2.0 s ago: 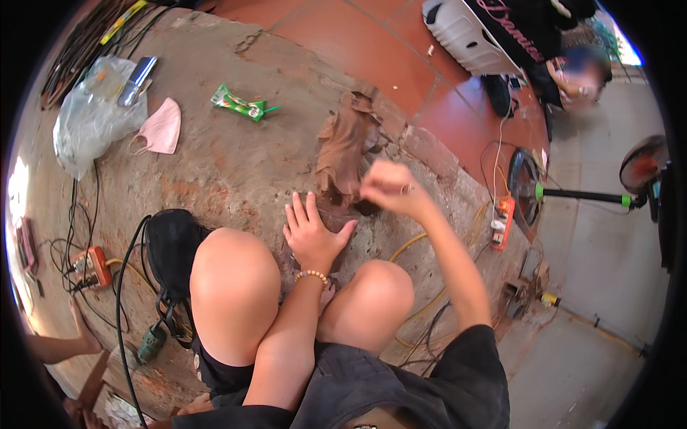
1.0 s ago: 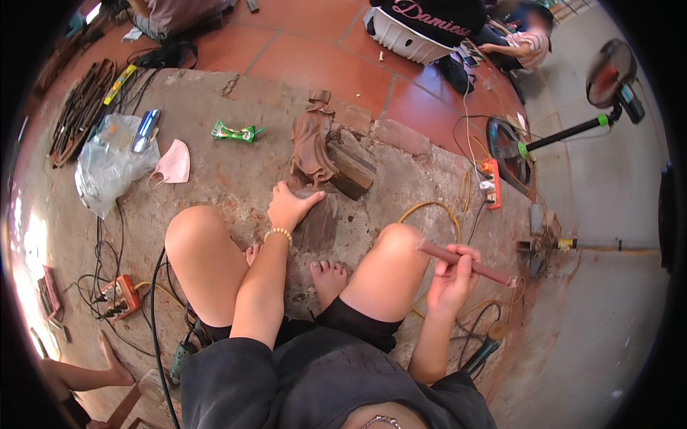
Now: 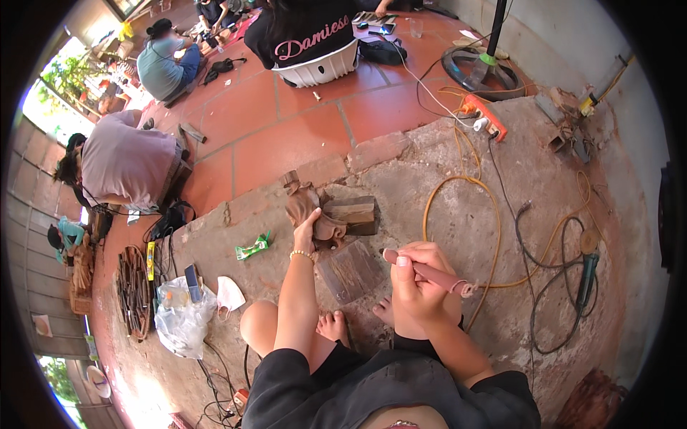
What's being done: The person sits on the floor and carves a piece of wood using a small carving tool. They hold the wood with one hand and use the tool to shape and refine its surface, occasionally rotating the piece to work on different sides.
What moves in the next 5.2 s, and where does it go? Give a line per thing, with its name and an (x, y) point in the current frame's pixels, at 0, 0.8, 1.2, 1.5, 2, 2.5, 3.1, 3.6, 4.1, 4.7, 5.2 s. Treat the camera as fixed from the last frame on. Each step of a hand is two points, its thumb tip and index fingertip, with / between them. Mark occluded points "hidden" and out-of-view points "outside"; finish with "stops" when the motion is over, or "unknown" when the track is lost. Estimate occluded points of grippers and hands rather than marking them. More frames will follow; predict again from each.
carved wooden statue: (324, 231) (363, 244) (385, 269) (376, 252) (341, 235) (340, 230) (345, 246) (338, 241) (341, 234) stops
reddish-brown stick tool: (427, 272) (443, 249) (421, 203) (407, 170) (335, 142) (328, 136) (324, 157) (311, 170) (312, 138) (420, 203) (356, 224)
left hand: (316, 210)/(318, 215) (355, 249)/(361, 225) (380, 274)/(396, 249) (350, 247)/(339, 231) (309, 253)/(315, 261) (316, 261)/(327, 271) (330, 274)/(340, 284) (359, 285)/(322, 275) (369, 276)/(331, 270) (373, 262)/(335, 260) (374, 272)/(330, 267)
right hand: (398, 257)/(402, 257) (424, 232)/(421, 224) (414, 230)/(423, 209) (396, 199)/(406, 187) (337, 161)/(343, 161) (332, 155)/(335, 152) (331, 173)/(334, 170) (324, 175)/(327, 173) (314, 143)/(317, 132) (386, 203)/(385, 185) (352, 233)/(343, 228)

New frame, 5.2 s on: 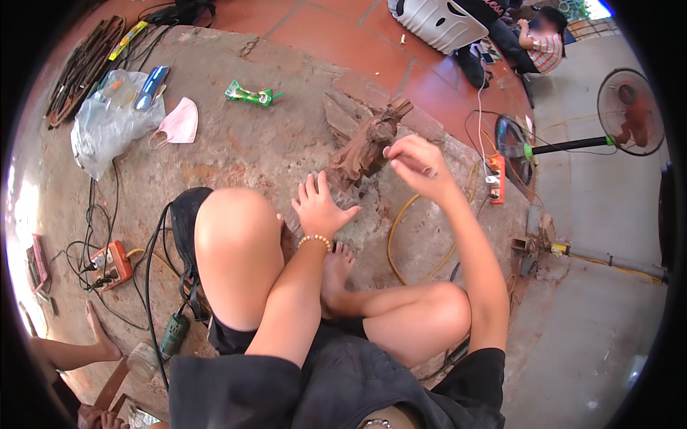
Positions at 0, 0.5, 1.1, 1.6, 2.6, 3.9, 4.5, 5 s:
carved wooden statue: (360, 152) (360, 152) (358, 151) (357, 155) (361, 149) (345, 175) (349, 160) (360, 153)
reddish-brown stick tool: (410, 162) (379, 188) (377, 183) (404, 165) (372, 185) (335, 154) (376, 158) (413, 117)
right hand: (398, 165)/(396, 155) (369, 181)/(372, 172) (367, 177)/(364, 170) (384, 161)/(385, 157) (368, 180)/(367, 173) (341, 157)/(339, 150) (374, 152)/(375, 146) (400, 120)/(402, 113)

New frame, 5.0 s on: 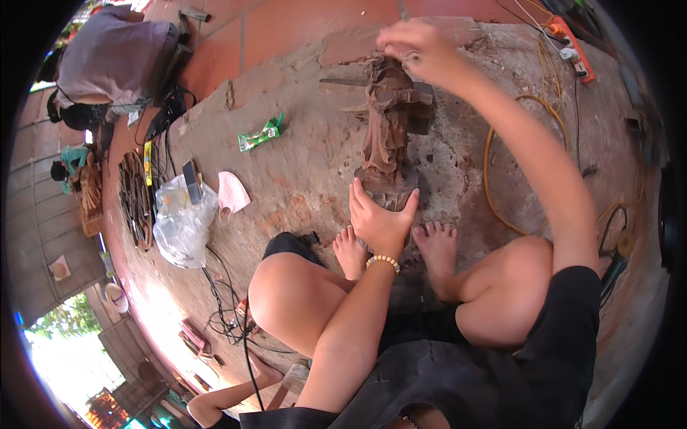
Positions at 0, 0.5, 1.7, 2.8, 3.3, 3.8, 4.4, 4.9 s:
carved wooden statue: (386, 124) (378, 130) (386, 127) (350, 140) (367, 134) (365, 123) (366, 130) (360, 132)
reddish-brown stick tool: (400, 51) (432, 84) (431, 39) (416, 49) (395, 63) (397, 23) (424, 30) (392, 47)
left hand: (411, 193)/(356, 181) (408, 195)/(352, 183) (407, 194)/(350, 181) (348, 203)/(324, 177) (368, 190)/(330, 173) (396, 181)/(339, 158) (398, 176)/(348, 158) (386, 177)/(341, 162)
right hand: (389, 67)/(383, 58) (410, 71)/(403, 59) (408, 37)/(403, 32) (386, 54)/(383, 53) (385, 70)/(379, 68) (382, 35)/(381, 35) (404, 24)/(407, 28) (385, 47)/(388, 44)

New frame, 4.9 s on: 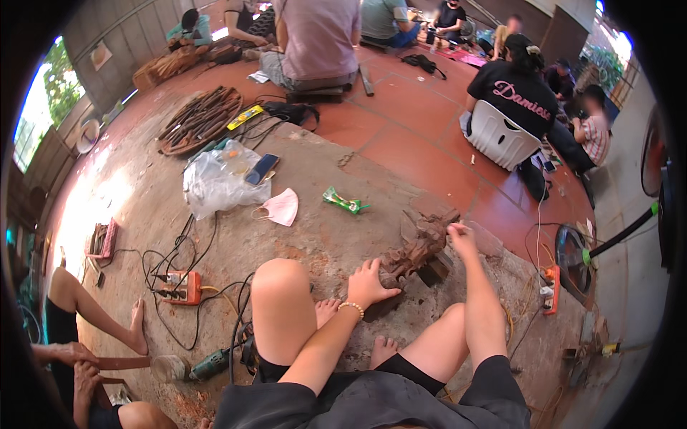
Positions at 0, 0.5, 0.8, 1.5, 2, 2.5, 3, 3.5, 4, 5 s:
reddish-brown stick tool: (457, 228) (451, 231) (451, 225) (451, 233) (461, 233) (453, 230) (470, 224) (454, 242) (454, 229) (464, 241)
left hand: (399, 290)/(381, 261) (390, 292)/(372, 261) (391, 291)/(373, 260) (387, 290)/(371, 258) (386, 290)/(370, 259) (389, 291)/(371, 260) (391, 286)/(371, 255) (390, 295)/(368, 260) (386, 292)/(365, 254) (389, 297)/(372, 257)
right hand: (455, 225)/(456, 225) (446, 226)/(444, 224) (442, 229)/(442, 225) (442, 233)/(443, 231) (449, 229)/(446, 229) (445, 227)/(446, 221) (459, 221)/(460, 219) (456, 256)/(458, 251) (455, 243)/(458, 230) (464, 243)/(469, 238)

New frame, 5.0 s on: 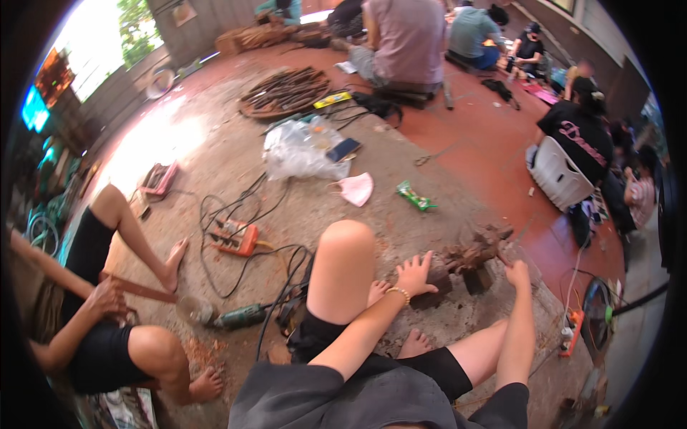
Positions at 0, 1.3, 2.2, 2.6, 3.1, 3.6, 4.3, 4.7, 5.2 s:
carved wooden statue: (462, 260) (462, 261) (470, 267) (467, 264) (464, 264) (466, 268) (465, 266) (466, 270) (467, 273)
reddish-brown stick tool: (507, 258) (499, 258) (460, 288) (460, 305) (464, 277) (471, 289) (462, 287) (472, 277) (474, 280)
left hand: (430, 294)/(425, 252) (424, 304)/(424, 259) (430, 303)/(435, 278) (431, 307)/(431, 267) (434, 300)/(431, 262) (435, 309)/(435, 274) (433, 310)/(436, 269) (441, 309)/(433, 271) (442, 310)/(434, 273)
right hand: (507, 260)/(511, 257) (511, 267)/(510, 254) (459, 301)/(464, 299) (454, 318)/(454, 319) (457, 293)/(469, 284) (464, 303)/(475, 294) (458, 301)/(467, 289) (473, 293)/(478, 280) (473, 301)/(481, 283)

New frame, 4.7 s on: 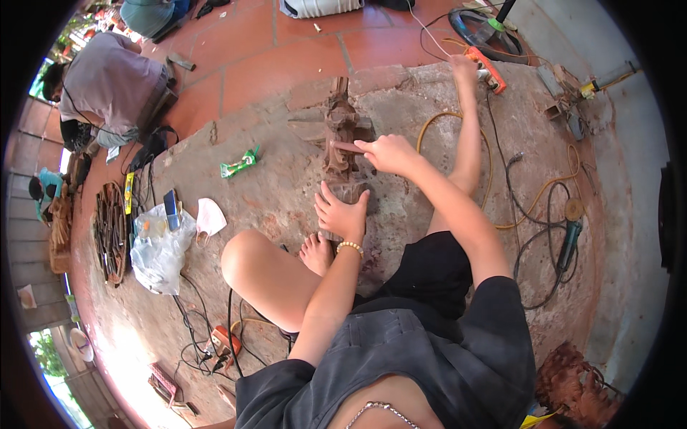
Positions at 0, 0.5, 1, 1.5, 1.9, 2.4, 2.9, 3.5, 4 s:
reddish-brown stick tool: (351, 147) (356, 145) (358, 141) (376, 154) (438, 169) (484, 165) (368, 140) (355, 131) (346, 147)
right hand: (367, 155)/(358, 142) (377, 158)/(364, 140) (382, 151)/(366, 138) (397, 156)/(387, 141) (439, 181)/(444, 171) (491, 194)/(497, 169) (395, 144)/(397, 131) (370, 140)/(367, 131) (357, 149)/(360, 143)

